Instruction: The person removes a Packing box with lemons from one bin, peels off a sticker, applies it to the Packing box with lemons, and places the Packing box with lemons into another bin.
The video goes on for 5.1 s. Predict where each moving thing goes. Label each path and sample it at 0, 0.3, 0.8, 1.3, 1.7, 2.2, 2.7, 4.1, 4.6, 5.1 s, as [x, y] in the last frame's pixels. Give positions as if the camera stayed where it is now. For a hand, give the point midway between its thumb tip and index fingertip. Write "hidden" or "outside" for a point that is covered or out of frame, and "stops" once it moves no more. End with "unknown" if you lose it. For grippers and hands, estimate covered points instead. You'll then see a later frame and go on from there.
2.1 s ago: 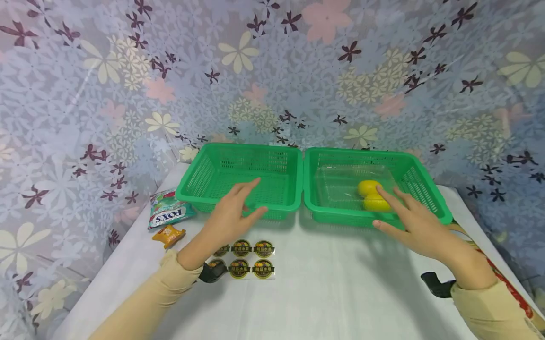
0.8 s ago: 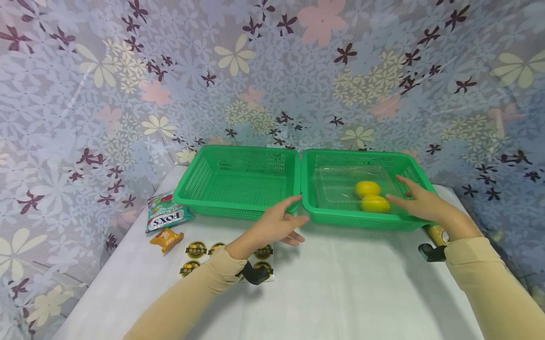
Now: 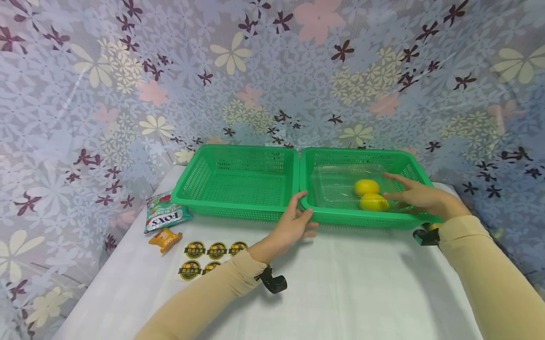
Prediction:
clear plastic box with two lemons: [354, 186] [354, 186] [354, 187] [356, 186] [360, 184] [366, 181] [377, 178] [386, 225] [383, 248] [374, 257]
right hand: [389, 183] [388, 185] [388, 183] [392, 181] [398, 179] [407, 176] [422, 173] [439, 219] [435, 237] [421, 246]

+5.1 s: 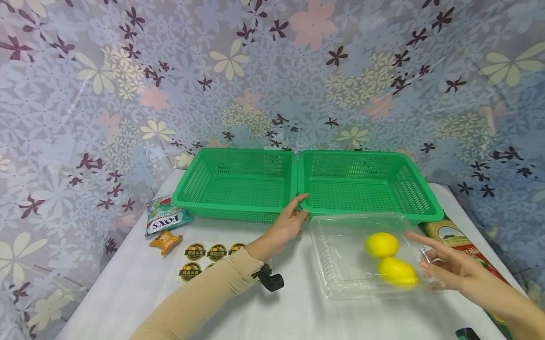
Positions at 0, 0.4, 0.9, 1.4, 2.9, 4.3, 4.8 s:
clear plastic box with two lemons: [371, 255] [366, 255] [359, 264] [353, 262] [341, 260] [337, 259] [337, 259]
left hand: [314, 200] [314, 200] [314, 201] [314, 201] [316, 202] [277, 215] [223, 215]
right hand: [416, 244] [413, 246] [404, 252] [395, 252] [381, 252] [362, 243] [304, 238]

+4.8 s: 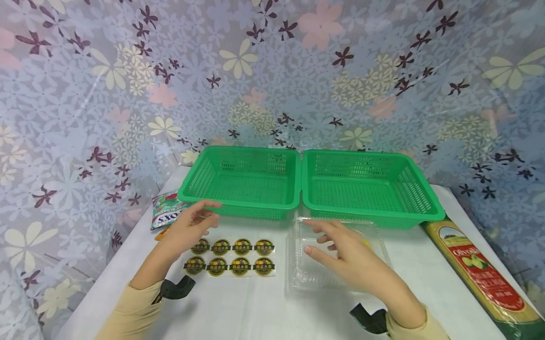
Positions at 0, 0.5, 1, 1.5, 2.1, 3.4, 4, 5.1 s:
round black and gold sticker: [199, 246] [199, 246] [199, 246] [199, 246] [201, 238] [201, 237] [200, 239] [202, 233]
sheet of round stickers: [230, 257] [230, 257] [230, 257] [230, 257] [221, 258] stops
left hand: [229, 210] [208, 226] [202, 236] [202, 237] [203, 233] [205, 235] [204, 238] [201, 238]
right hand: [309, 233] [252, 244] [227, 245] [224, 242] [218, 240] [216, 235] [216, 234] [218, 230]

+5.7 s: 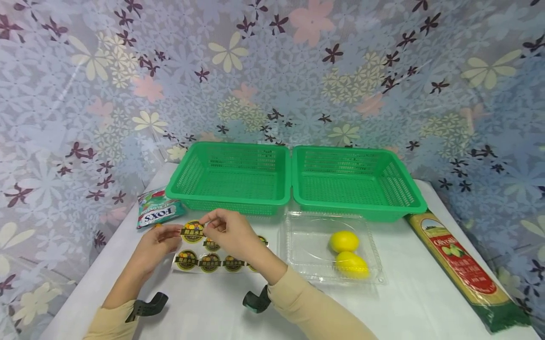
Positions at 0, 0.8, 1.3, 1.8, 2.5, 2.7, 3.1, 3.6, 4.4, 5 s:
round black and gold sticker: [192, 231] [223, 226] [247, 219] [271, 219] [296, 219] [301, 220] [313, 223] [326, 230] [330, 233] [330, 234]
left hand: [190, 232] [190, 229] [217, 217] [264, 216] [294, 219] [299, 220] [311, 225] [324, 232] [328, 236] [328, 239]
right hand: [210, 227] [239, 222] [263, 216] [286, 216] [309, 216] [314, 217] [326, 220] [337, 226] [342, 232] [343, 233]

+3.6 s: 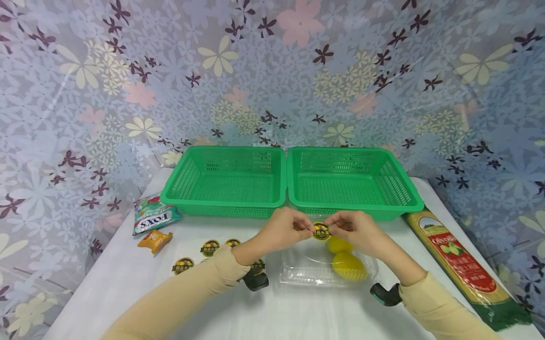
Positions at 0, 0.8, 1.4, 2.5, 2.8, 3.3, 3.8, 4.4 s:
left hand: [319, 234] [323, 237] [323, 240] [324, 242] [329, 240] [327, 246] [322, 241] [323, 249]
right hand: [332, 228] [337, 233] [339, 234] [340, 232] [339, 239] [336, 246] [342, 244] [334, 249]

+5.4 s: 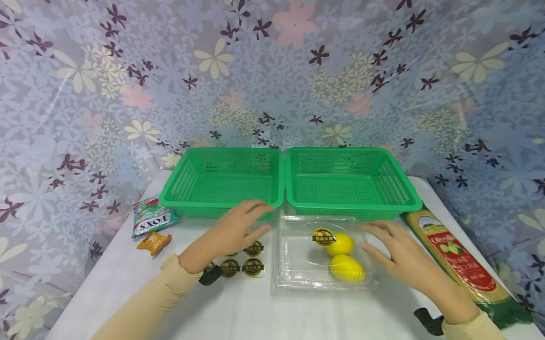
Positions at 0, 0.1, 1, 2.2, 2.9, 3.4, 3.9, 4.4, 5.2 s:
clear plastic box with two lemons: [326, 252] [326, 252] [326, 252] [325, 250] [325, 247] [322, 242] [316, 222] [303, 206] [270, 178]
round black and gold sticker: [324, 237] [324, 237] [324, 237] [326, 233] [328, 232] [325, 226] [318, 208] [304, 192] [274, 162]
left hand: [279, 217] [267, 210] [186, 190] stops
right hand: [363, 236] [365, 234] [361, 235] [362, 234] [366, 231] [366, 226] [359, 206] [345, 191] [311, 160]

